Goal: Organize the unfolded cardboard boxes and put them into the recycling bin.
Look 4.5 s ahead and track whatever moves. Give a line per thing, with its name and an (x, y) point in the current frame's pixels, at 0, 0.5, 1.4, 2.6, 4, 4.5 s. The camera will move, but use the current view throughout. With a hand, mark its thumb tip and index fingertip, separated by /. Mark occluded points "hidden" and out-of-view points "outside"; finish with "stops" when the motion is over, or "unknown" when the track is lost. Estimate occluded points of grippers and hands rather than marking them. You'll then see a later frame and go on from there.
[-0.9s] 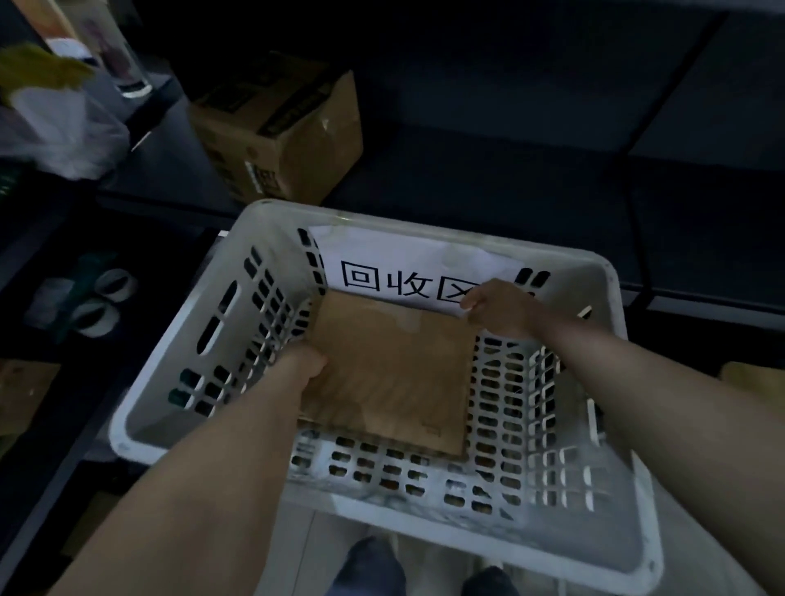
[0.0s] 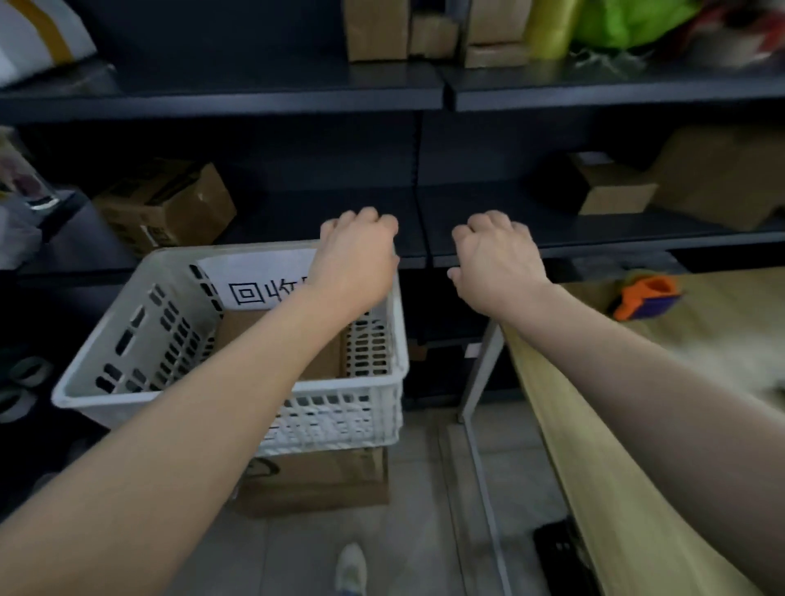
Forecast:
small flattened cardboard box with taped corners: hidden outside outside outside outside (609, 431)
left hand: (393, 248)/(391, 228) outside outside outside outside outside
right hand: (448, 264)/(458, 233) outside outside outside outside (678, 375)/(665, 353)

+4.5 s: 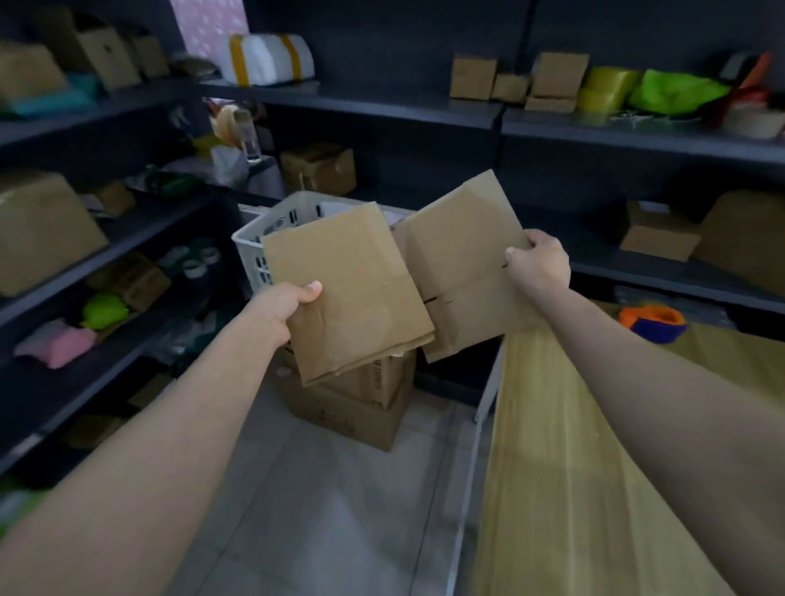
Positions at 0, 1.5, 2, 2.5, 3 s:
plain flattened cardboard box: (347, 292) (307, 228) (309, 247) (326, 246) (347, 263)
small flattened cardboard box with taped corners: (466, 267) (356, 236) (352, 249) (353, 220) (353, 220)
left hand: (325, 289)/(318, 286) (288, 224)/(287, 230) (291, 244)/(288, 251) (308, 252)/(311, 250) (340, 267)/(334, 276)
right hand: (513, 250)/(510, 238) (362, 236)/(358, 237) (358, 247)/(362, 246) (363, 219)/(361, 221) (372, 213)/(371, 216)

